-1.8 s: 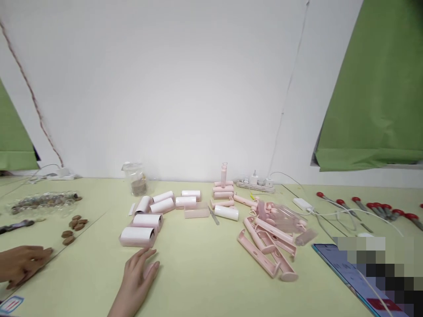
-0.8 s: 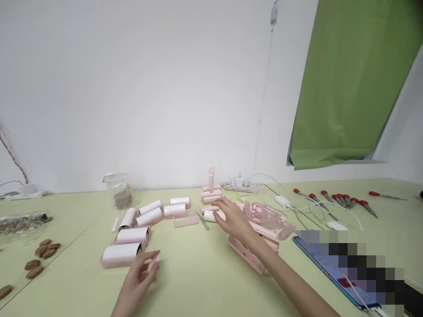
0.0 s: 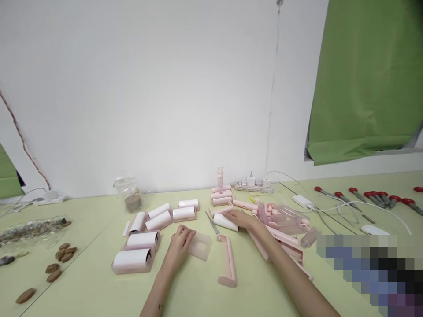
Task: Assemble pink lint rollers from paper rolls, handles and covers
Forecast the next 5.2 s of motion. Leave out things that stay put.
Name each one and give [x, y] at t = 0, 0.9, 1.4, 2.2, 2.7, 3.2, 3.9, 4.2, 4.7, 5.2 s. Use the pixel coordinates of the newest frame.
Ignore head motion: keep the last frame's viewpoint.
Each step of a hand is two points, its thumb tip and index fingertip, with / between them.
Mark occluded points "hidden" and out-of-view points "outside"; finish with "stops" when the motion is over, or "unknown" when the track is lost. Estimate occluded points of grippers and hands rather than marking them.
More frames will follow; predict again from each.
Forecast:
white paper roll: [215, 225] [192, 233] [187, 238] [178, 226] [174, 227] stops
translucent pink cover: [200, 247] [197, 250] [192, 248] [179, 233] [172, 237] stops
white paper roll: hidden hidden hidden hidden hidden hidden [187, 265] [185, 266] [188, 264] [213, 252]
translucent pink cover: [221, 202] [221, 202] [221, 202] [221, 202] [221, 202] [218, 195] [184, 268] [183, 270] [185, 268] [210, 258]
pink roller frame: [221, 195] [221, 195] [221, 195] [221, 195] [221, 195] [218, 188] [195, 259] [195, 259] [197, 256] [219, 242]
translucent pink handle: [220, 182] [220, 182] [220, 182] [220, 182] [220, 181] [233, 176] [213, 245] [210, 242] [211, 238] [229, 227]
left hand: [193, 232]/[196, 237] [194, 247]/[179, 220] [186, 244]/[183, 223] [177, 232]/[176, 220] unknown

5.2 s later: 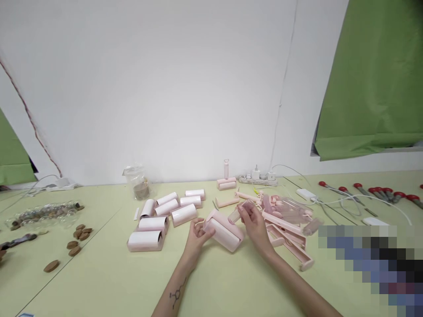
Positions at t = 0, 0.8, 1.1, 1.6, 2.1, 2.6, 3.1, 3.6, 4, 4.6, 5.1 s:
white paper roll: [221, 235] [193, 226] [193, 227] [198, 239] [199, 240] [205, 247] [208, 245] [212, 245] [204, 238] [195, 236] [197, 232]
translucent pink cover: [220, 239] [191, 228] [185, 231] [203, 219] stops
pink roller frame: [227, 225] [205, 224] [203, 225] [209, 239] [209, 241] [214, 256] [219, 253] [224, 256] [223, 249] [232, 236] [241, 224]
translucent pink handle: [239, 212] [222, 219] [223, 223] [221, 237] [220, 238] [222, 250] hidden hidden hidden [264, 246] [264, 246]
slim metal knife: [216, 206] [216, 206] [216, 206] [238, 201] [220, 218] [238, 251] [233, 258] [233, 259] [231, 253] [242, 233] [235, 242]
left hand: [212, 229]/[207, 219] [207, 230]/[205, 222] [201, 220]/[200, 218] [208, 233]/[203, 222] [206, 236]/[204, 223] [219, 239]/[215, 230] [219, 235]/[213, 226] [219, 234]/[215, 228] [212, 225]/[205, 224] [200, 239]/[196, 227] [201, 238]/[199, 224]
right hand: [240, 207]/[240, 211] [227, 217]/[221, 218] [225, 224]/[221, 225] [241, 202]/[239, 200] [235, 225]/[229, 223] [223, 237]/[218, 244] [220, 241]/[217, 246] [217, 242]/[218, 244] [222, 235]/[220, 237] [225, 221]/[222, 227] [218, 231]/[215, 237]

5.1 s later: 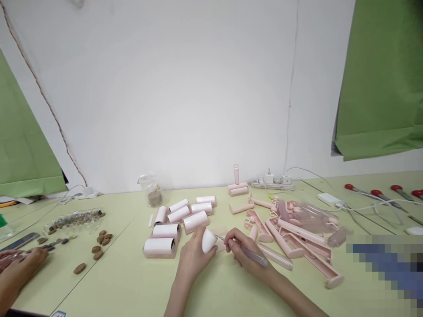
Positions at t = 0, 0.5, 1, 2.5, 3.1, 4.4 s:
white paper roll: [208, 240] [210, 237] [206, 240] [220, 237] [192, 232] [192, 232]
translucent pink cover: [220, 244] [220, 244] [220, 244] [222, 246] [193, 240] [193, 240]
pink roller frame: [253, 233] [253, 233] [253, 233] [253, 233] [229, 239] [236, 231]
slim metal knife: [247, 252] [249, 248] [249, 240] [258, 214] hidden hidden
left hand: [213, 247]/[210, 232] [213, 243]/[212, 231] [207, 247]/[207, 230] [222, 243]/[220, 226] [223, 232]/[225, 236] [240, 238]/[236, 231]
right hand: [229, 240]/[227, 246] [231, 235]/[229, 242] [233, 229]/[234, 234] [265, 196]/[261, 198] [239, 265]/[232, 253] [254, 217]/[252, 210]

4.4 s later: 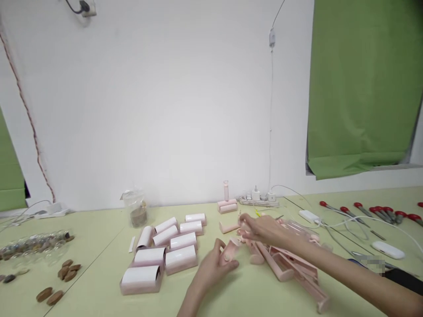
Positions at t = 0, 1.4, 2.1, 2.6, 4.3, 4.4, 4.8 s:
pink roller frame: [229, 252] [228, 233] stops
white paper roll: hidden [213, 269] [209, 268] [218, 264] [223, 266] [224, 262] [209, 261]
translucent pink cover: [228, 209] [213, 271] [209, 270] [209, 281] hidden hidden [229, 248]
pink roller frame: [227, 203] [221, 256] [221, 262] [231, 262] [235, 262] [237, 259] [222, 260]
translucent pink handle: [226, 191] [231, 238] [235, 249] [246, 254] [250, 253] [253, 250] [239, 254]
left hand: [232, 259]/[228, 251] [210, 242]/[219, 247] [214, 247]/[214, 248] [207, 251]/[229, 254] unknown
right hand: [246, 235]/[243, 228] [236, 235]/[234, 231] [279, 221]/[272, 226] [257, 231]/[266, 246] [266, 226]/[274, 242] [268, 224]/[276, 241] [247, 236]/[259, 252]

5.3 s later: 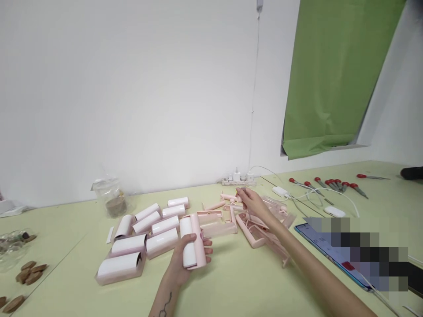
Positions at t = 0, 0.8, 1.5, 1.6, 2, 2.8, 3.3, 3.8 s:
white paper roll: [188, 241] [198, 248] [197, 263] [196, 272] [204, 254] [205, 259] stops
pink roller frame: [199, 240] [207, 249] [207, 267] [206, 282] [214, 258] [213, 264] stops
translucent pink handle: [219, 230] [219, 236] [229, 242] [232, 233] hidden hidden hidden hidden
left hand: [197, 237]/[201, 236] [207, 239]/[202, 232] [208, 253]/[215, 260] [205, 260]/[215, 266] [213, 247]/[207, 235] [217, 247]/[214, 236] [216, 247]/[212, 235] [217, 248]/[211, 235]
right hand: [238, 191]/[238, 201] [212, 239]/[218, 231] [220, 248]/[233, 245] [225, 231]/[237, 231] [223, 199]/[229, 200] [225, 238]/[224, 246] [229, 243]/[229, 251] [226, 245]/[214, 248]

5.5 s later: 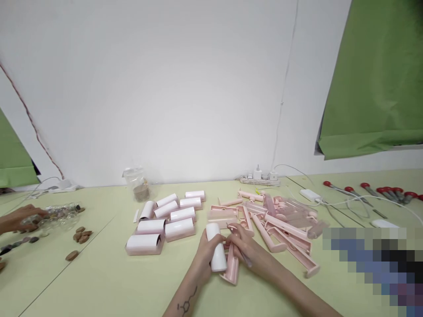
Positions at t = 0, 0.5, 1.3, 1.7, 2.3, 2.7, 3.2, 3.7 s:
white paper roll: [216, 247] [208, 238] [210, 226] [210, 225] [218, 209] [224, 207] [226, 213] [219, 219]
translucent pink cover: [222, 218] [222, 218] [222, 218] [222, 218] [222, 218] [222, 218] [222, 218] [229, 226]
pink roller frame: [233, 260] [254, 267] stops
slim metal knife: [244, 255] [252, 226] [244, 225] [239, 225] [247, 202] [255, 202] [242, 216] [254, 199]
left hand: [225, 239]/[219, 231] [214, 222]/[205, 220] [216, 228]/[209, 216] [215, 227]/[210, 215] [219, 215]/[218, 200] [223, 215]/[223, 200] [227, 220]/[231, 206] [230, 233]/[232, 212]
right hand: [236, 244]/[229, 246] [240, 220]/[242, 228] [235, 216]/[240, 226] [231, 217]/[236, 226] [248, 199]/[248, 202] [256, 198]/[257, 199] [232, 216]/[228, 211] [273, 196]/[266, 196]

